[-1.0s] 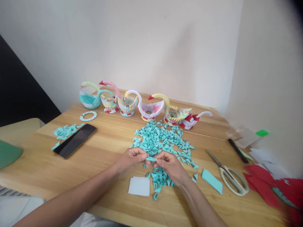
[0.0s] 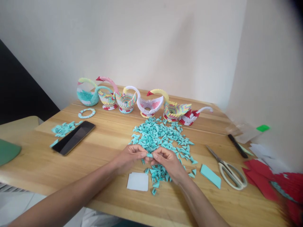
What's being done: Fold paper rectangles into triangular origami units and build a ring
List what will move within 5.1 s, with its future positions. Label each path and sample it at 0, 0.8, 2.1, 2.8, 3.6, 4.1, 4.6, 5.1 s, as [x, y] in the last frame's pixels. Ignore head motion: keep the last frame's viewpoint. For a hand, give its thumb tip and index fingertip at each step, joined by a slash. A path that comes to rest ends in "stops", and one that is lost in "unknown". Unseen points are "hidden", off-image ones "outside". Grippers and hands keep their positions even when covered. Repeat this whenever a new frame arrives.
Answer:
short strip of joined teal origami units: [150, 155] [150, 156] [121, 161] [117, 151] [110, 140] stops
small white paper piece: [138, 182] [138, 182] [138, 182] [138, 182] [138, 182] [138, 182] [135, 185] [147, 160]
left hand: [146, 154]/[146, 156] [146, 154]/[145, 157] [121, 162]/[125, 156] [116, 152]/[115, 151] [119, 165]/[121, 151] [118, 156]/[120, 146] [143, 176]/[147, 176] [146, 155]/[153, 150]
right hand: [153, 153]/[152, 157] [154, 155]/[154, 157] [141, 190]/[138, 181] [146, 179]/[140, 173] unknown

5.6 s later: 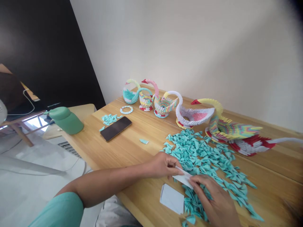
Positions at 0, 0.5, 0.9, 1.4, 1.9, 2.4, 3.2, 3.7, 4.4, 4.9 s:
short strip of joined teal origami units: [144, 142] [144, 142] [144, 142] [144, 142] [144, 142] [144, 142] [165, 160] [185, 177] [185, 176] [186, 175]
small white paper piece: [184, 178] [189, 177] [188, 177] [187, 177] [187, 179] [186, 179] [172, 195] stops
left hand: [186, 176]/[182, 175] [187, 176]/[172, 178] [186, 181]/[178, 179] [187, 177]/[176, 180] [186, 174]/[173, 178] [186, 179]/[179, 179] unknown
right hand: [195, 183]/[191, 182] [195, 180]/[191, 170] [196, 181]/[190, 171] [196, 182]/[190, 172] [195, 182]/[189, 173] [194, 183]/[188, 173] [186, 187]/[179, 181] [193, 186]/[187, 173] [192, 180]/[189, 179] [191, 178]/[188, 178]

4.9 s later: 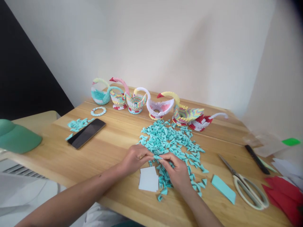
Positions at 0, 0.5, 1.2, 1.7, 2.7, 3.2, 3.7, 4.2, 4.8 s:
short strip of joined teal origami units: [157, 157] [124, 144] [124, 149] stops
small white paper piece: [149, 178] [149, 178] [149, 178] [149, 173] [156, 160] [155, 160] [152, 156] [156, 155] [155, 157]
left hand: [156, 158]/[154, 159] [122, 145]/[122, 145] [122, 153]/[125, 152] [147, 177]/[143, 173] [155, 162]/[152, 159] [155, 160]/[151, 160] [152, 154]/[149, 160] [156, 166]/[155, 155] [154, 160]/[151, 161]
right hand: [160, 158]/[159, 159] [157, 173]/[155, 170] [152, 177]/[147, 165] [152, 177]/[148, 166] [162, 161]/[164, 166] [164, 159]/[162, 160] [165, 159]/[161, 154] [162, 159]/[162, 162] [161, 158]/[163, 161]

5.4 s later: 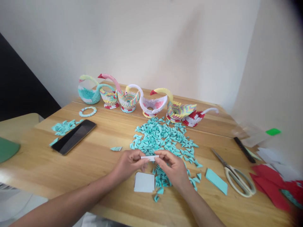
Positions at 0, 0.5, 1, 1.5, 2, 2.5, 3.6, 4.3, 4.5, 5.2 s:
left hand: [149, 160]/[146, 163] [150, 159]/[145, 164] [152, 163]/[147, 164] [150, 150]/[144, 156] [153, 154]/[148, 161] [150, 162]/[145, 170] [150, 165]/[146, 172] [151, 160]/[147, 165] [152, 162]/[149, 166] [153, 157]/[150, 153]
right hand: [156, 158]/[153, 154] [156, 158]/[153, 154] [153, 164]/[147, 154] [157, 160]/[153, 149] [161, 163]/[152, 163] [156, 161]/[154, 163] [156, 160]/[156, 162] [156, 159]/[155, 159] [159, 159]/[157, 163] [160, 160]/[156, 162]

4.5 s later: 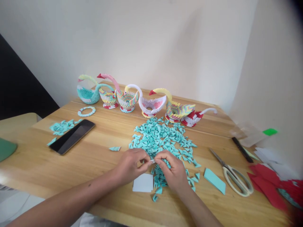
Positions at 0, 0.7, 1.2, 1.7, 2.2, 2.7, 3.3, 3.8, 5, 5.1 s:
small white paper piece: [152, 161] [152, 158] [150, 156] [150, 155] [151, 156] [151, 153] [154, 159] [151, 162] stops
left hand: [151, 161]/[148, 165] [152, 156]/[149, 153] [149, 157]/[147, 163] [149, 157]/[141, 164] [152, 161]/[148, 165] [152, 156]/[147, 160] [155, 159]/[152, 165] [153, 158]/[149, 165] [153, 157]/[150, 162] [154, 157]/[151, 162]
right hand: [157, 158]/[155, 162] [158, 160]/[154, 162] [158, 161]/[151, 161] [156, 156]/[155, 159] [156, 157]/[156, 153] [153, 159]/[150, 151] [156, 155]/[156, 158] [158, 158]/[153, 161] [158, 161]/[150, 161] [159, 161]/[151, 161]

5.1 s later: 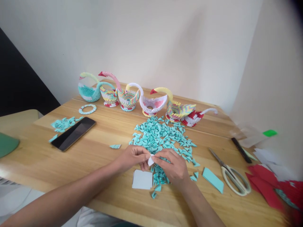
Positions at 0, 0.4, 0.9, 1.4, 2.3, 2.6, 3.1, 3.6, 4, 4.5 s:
small white paper piece: [151, 160] [151, 159] [152, 159] [152, 160] [153, 151] [154, 151] [155, 154] [155, 155] [153, 153] [151, 152]
left hand: [154, 155]/[151, 160] [153, 154]/[149, 159] [153, 157]/[152, 160] [153, 155]/[152, 161] [152, 151]/[149, 154] [154, 154]/[149, 158] [155, 156]/[150, 160] [155, 158]/[150, 161] [153, 153]/[148, 156] [153, 155]/[149, 159]
right hand: [159, 159]/[150, 159] [158, 154]/[152, 150] [154, 156]/[153, 158] [154, 156]/[153, 160] [154, 155]/[153, 158] [155, 154]/[156, 161] [155, 153]/[156, 161] [157, 152]/[156, 162] [159, 150]/[155, 158] [153, 154]/[154, 158]

